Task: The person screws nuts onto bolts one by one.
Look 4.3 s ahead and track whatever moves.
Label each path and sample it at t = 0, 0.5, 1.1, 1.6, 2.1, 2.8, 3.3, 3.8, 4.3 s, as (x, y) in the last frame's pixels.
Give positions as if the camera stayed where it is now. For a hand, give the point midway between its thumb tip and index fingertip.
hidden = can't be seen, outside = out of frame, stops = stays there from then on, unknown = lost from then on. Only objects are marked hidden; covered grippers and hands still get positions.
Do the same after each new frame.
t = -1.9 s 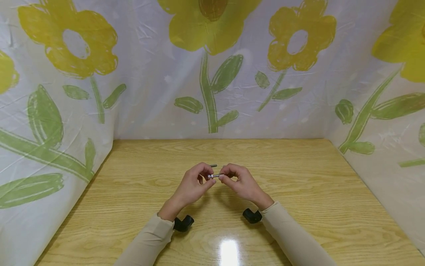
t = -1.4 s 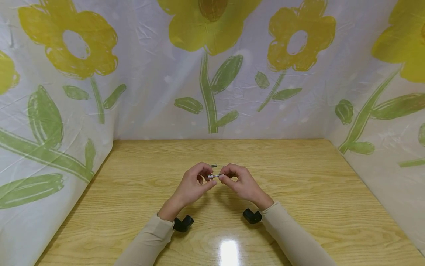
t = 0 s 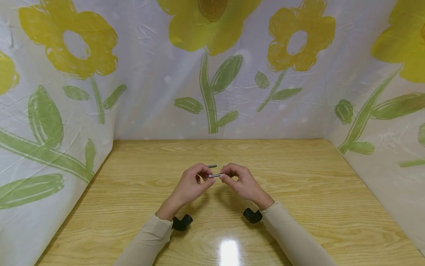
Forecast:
silver bolt: (215, 176) (215, 176) (199, 175) (183, 176) (179, 180) (179, 182) (178, 183) (182, 184) hidden
small silver nut: (212, 176) (211, 176) (195, 175) (180, 176) (175, 181) (175, 183) (174, 183) hidden hidden
left hand: (210, 177) (208, 178) (193, 176) (178, 178) (172, 182) (172, 184) (172, 183) (177, 181) (188, 179)
right hand: (217, 176) (216, 176) (200, 175) (184, 177) (179, 182) (180, 183) (180, 183) (187, 179) (199, 177)

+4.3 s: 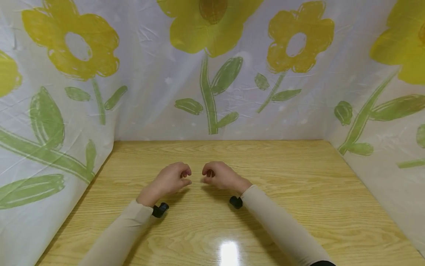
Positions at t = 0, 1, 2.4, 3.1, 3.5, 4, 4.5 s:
left hand: (188, 179) (201, 172) (204, 169) (203, 168) (203, 167) (204, 172) (203, 174)
right hand: (199, 177) (217, 171) (219, 169) (219, 169) (221, 167) (220, 170) (219, 173)

